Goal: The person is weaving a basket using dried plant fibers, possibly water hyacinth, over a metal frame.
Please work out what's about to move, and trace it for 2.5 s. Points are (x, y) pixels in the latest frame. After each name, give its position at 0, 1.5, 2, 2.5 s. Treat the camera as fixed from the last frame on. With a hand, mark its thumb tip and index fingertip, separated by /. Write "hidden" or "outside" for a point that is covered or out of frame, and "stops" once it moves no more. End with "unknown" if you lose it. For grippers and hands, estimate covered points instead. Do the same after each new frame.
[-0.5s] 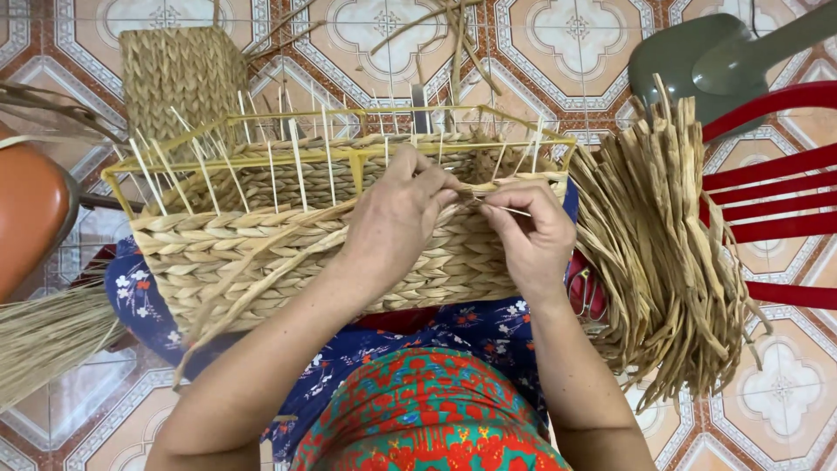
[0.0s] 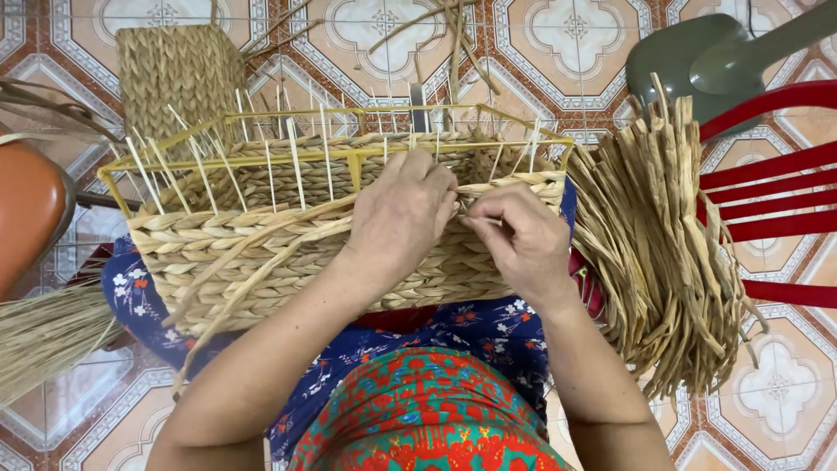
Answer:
long dried fiber weaving strands: (298, 230) (302, 252) (272, 233) (362, 195)
left hand: (450, 197)/(445, 187) (437, 205)/(433, 190) (422, 228)/(412, 198) (377, 204)/(369, 186)
right hand: (471, 217)/(478, 212) (444, 175)/(439, 160) (447, 166)/(447, 157) (414, 203)/(409, 168)

